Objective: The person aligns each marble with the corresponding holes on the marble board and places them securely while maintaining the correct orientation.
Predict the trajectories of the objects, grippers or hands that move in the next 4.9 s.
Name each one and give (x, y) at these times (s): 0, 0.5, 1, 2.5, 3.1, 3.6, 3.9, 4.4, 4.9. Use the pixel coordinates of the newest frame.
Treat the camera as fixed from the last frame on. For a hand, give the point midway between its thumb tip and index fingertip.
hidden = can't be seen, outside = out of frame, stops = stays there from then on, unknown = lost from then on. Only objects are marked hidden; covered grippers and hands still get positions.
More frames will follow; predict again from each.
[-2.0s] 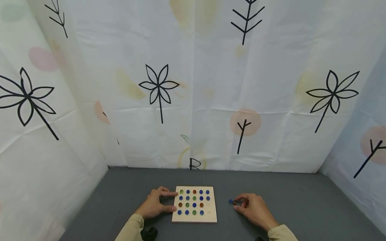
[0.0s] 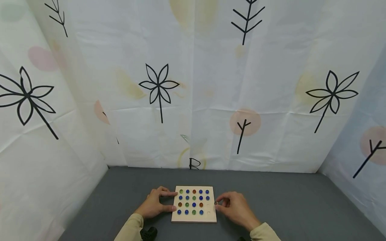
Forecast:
amber glass marble: (216, 204) (210, 204) stops
blue glass marble: (230, 201) (230, 201) (230, 201) (230, 201) (230, 201) (230, 201) (231, 202) (230, 203) (224, 207)
right hand: (214, 207) (209, 208) (207, 208) (216, 206) (226, 206) (229, 205) (229, 205) (229, 207) (222, 211)

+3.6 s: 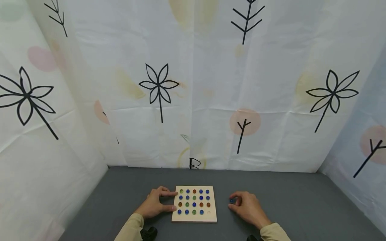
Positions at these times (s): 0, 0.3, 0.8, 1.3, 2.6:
blue glass marble: (230, 201) (231, 202) (230, 203) (224, 207) (210, 212)
right hand: (229, 205) (230, 205) (230, 207) (223, 211) (207, 216)

